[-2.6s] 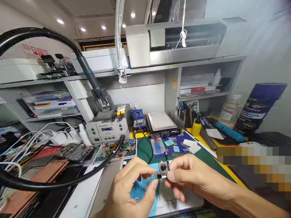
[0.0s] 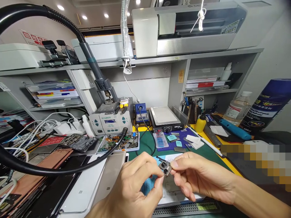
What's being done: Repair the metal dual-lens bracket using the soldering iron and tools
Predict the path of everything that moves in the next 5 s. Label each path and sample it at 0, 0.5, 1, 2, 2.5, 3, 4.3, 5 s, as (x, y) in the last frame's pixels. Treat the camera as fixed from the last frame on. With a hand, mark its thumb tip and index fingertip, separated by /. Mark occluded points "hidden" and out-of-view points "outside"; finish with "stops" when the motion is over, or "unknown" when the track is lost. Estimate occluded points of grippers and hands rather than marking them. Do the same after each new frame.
left hand: (156, 176)/(164, 180) (157, 175)/(164, 178) (155, 177)/(164, 179) (155, 169)/(159, 174) (153, 171)/(158, 173) (153, 172)/(159, 172) (155, 172)/(163, 173) (162, 169)/(158, 180)
right hand: (171, 164)/(172, 175) (172, 165)/(177, 180) (171, 164)/(177, 181) (170, 168)/(177, 185) (171, 172)/(173, 183) (171, 170)/(171, 178) (171, 168)/(176, 182) (169, 169)/(176, 184)

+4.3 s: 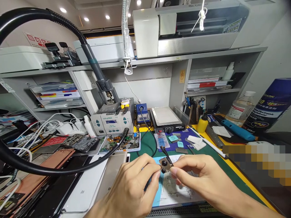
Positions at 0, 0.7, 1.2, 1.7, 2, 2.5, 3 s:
left hand: (156, 173)/(164, 174) (163, 171)/(159, 181) (164, 173)/(158, 183) (164, 171)/(159, 182) (163, 173)/(157, 183) (162, 174)/(158, 184) (162, 174)/(157, 187)
right hand: (172, 170)/(177, 184) (170, 170)/(178, 186) (171, 171)/(178, 185) (171, 173)/(176, 184) (171, 173)/(177, 187) (171, 178)/(175, 185) (172, 179)/(175, 184)

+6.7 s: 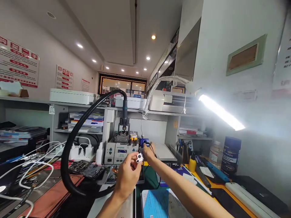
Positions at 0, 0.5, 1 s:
metal dual-lens camera bracket: (139, 157) (141, 159) (145, 162)
gray soldering iron: (145, 144) (155, 141) (179, 146)
left hand: (141, 160)/(139, 154) (143, 162)/(141, 156) (148, 166)/(144, 160)
right hand: (141, 141)/(143, 140) (155, 138)/(155, 137) (181, 144)/(178, 145)

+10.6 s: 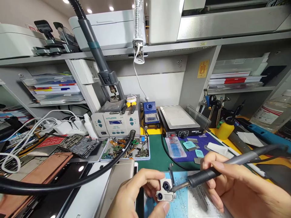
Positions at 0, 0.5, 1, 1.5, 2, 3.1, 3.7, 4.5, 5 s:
gray soldering iron: (221, 170) (218, 172) (215, 169) (209, 167) (209, 169) (214, 172) (217, 172) (219, 172) (220, 170)
right hand: (215, 158)/(207, 169) (210, 159)/(206, 171) (210, 159)/(202, 167) (203, 157)/(195, 165) (204, 157)/(196, 166) (198, 169)/(195, 173) (199, 166)/(199, 175) (201, 166)/(199, 174) (201, 164)/(200, 171)

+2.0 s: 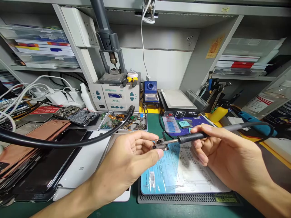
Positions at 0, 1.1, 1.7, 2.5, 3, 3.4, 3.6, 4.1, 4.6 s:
gray soldering iron: (205, 134) (209, 136) (212, 135) (214, 135) (215, 134) (216, 134) (217, 134) (219, 132) (225, 134)
right hand: (201, 125)/(193, 132) (196, 133)/(191, 138) (196, 131)/(194, 139) (198, 131)/(195, 138) (199, 130)/(196, 136) (200, 130)/(198, 138) (200, 130)/(198, 138) (202, 129)/(197, 134) (207, 131)/(199, 136)

